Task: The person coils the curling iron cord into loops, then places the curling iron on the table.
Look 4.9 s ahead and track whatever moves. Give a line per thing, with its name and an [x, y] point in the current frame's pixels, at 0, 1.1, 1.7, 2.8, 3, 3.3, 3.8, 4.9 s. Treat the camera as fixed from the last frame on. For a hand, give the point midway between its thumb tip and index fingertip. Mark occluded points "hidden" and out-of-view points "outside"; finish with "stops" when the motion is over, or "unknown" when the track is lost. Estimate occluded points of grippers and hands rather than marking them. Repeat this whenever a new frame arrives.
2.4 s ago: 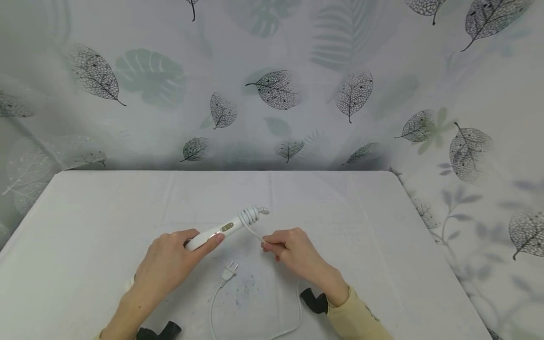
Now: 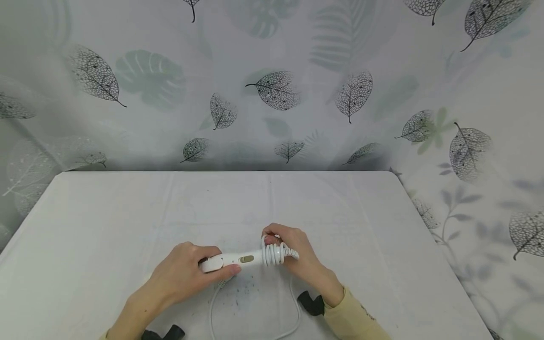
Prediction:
white curling iron with cord: [226, 262] [228, 270] [228, 269] [221, 259] [222, 258] [220, 254] [215, 250] [208, 236]
left hand: [231, 272] [226, 284] [225, 283] [225, 263] [225, 263] [223, 258] [218, 251] [212, 240]
right hand: [267, 240] [273, 239] [273, 239] [266, 245] [265, 247] [262, 249] [258, 251] [254, 255]

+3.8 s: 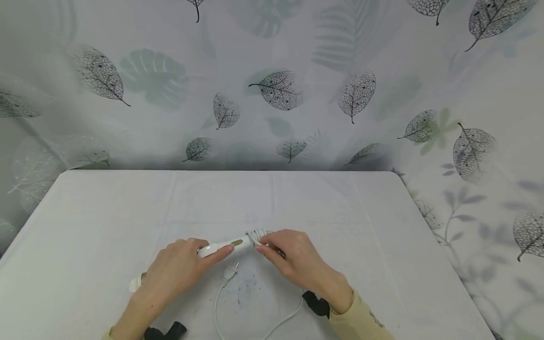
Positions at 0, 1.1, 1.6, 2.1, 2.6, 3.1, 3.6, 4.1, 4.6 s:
white curling iron with cord: [218, 248] [211, 235] [210, 233] [214, 236] [218, 242] [221, 250] [226, 258] [228, 268] [229, 270]
left hand: [220, 250] [215, 239] [215, 240] [220, 245] [225, 250] [227, 259] [232, 267] [232, 280] [230, 282]
right hand: [260, 250] [256, 254] [258, 248] [260, 241] [264, 245] [277, 242] [268, 245] [273, 246] [272, 239]

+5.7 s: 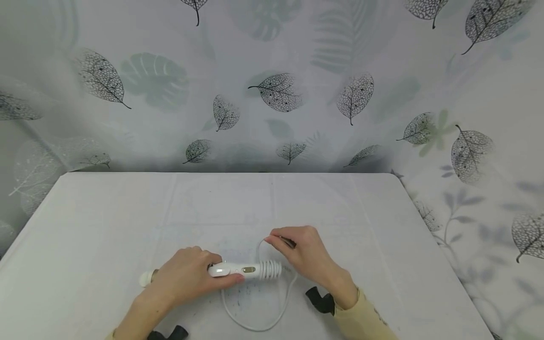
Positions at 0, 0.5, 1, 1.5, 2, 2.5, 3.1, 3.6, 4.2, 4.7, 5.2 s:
white curling iron with cord: [230, 269] [224, 261] [218, 250] [214, 243] [209, 235] [210, 234] [214, 238] [219, 244] [225, 256] [228, 268] [229, 271]
left hand: [228, 281] [230, 268] [221, 253] [219, 246] [215, 239] [216, 241] [221, 247] [227, 254] [233, 265] [231, 279] [230, 283]
right hand: [269, 243] [265, 248] [261, 249] [260, 245] [260, 252] [259, 261] [262, 251] [266, 250] [271, 247] [271, 243] [273, 239]

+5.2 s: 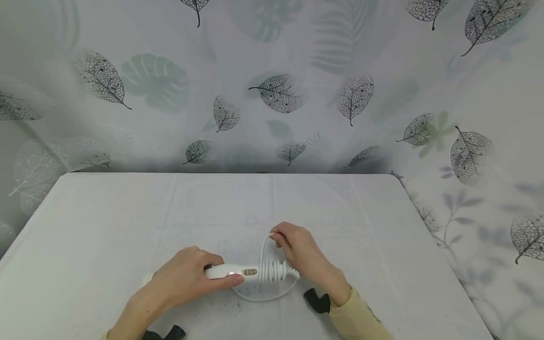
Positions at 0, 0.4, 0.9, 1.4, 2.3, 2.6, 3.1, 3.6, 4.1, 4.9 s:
white curling iron with cord: [229, 271] [229, 271] [230, 270] [228, 267] [215, 242] [214, 240] [215, 238] [218, 241] [222, 246] [227, 260]
left hand: [230, 283] [227, 283] [228, 283] [231, 277] [220, 247] [218, 245] [218, 250] [222, 251] [229, 253] [236, 268]
right hand: [273, 239] [271, 236] [267, 239] [266, 242] [261, 247] [262, 254] [266, 260] [266, 256] [269, 254] [269, 247]

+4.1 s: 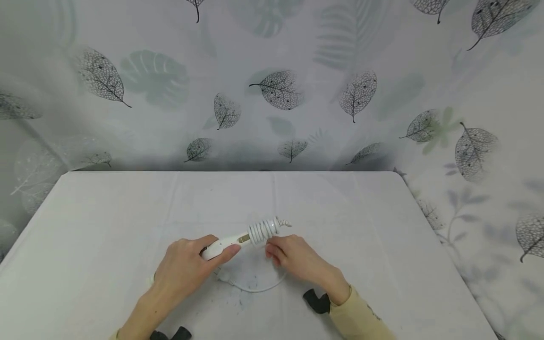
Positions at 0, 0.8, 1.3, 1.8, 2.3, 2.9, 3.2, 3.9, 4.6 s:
white curling iron with cord: [224, 246] [229, 259] [232, 265] [235, 269] [235, 273] [235, 273] [236, 273] [232, 261] [224, 249]
left hand: [231, 253] [238, 267] [240, 273] [239, 279] [234, 284] [233, 284] [235, 285] [236, 267] [228, 255]
right hand: [271, 253] [270, 246] [273, 243] [274, 242] [275, 242] [271, 249] [270, 248] [267, 252] [262, 256]

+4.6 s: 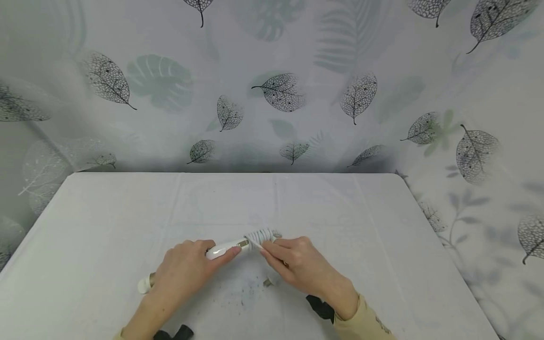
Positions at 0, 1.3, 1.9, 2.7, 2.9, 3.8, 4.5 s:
white curling iron with cord: [225, 248] [218, 239] [220, 239] [228, 253] [229, 258] [233, 271] [234, 270]
left hand: [229, 254] [225, 247] [229, 248] [236, 262] [236, 267] [235, 284] [237, 281]
right hand: [263, 255] [262, 258] [260, 246] [265, 246] [265, 249] [265, 244] [267, 244]

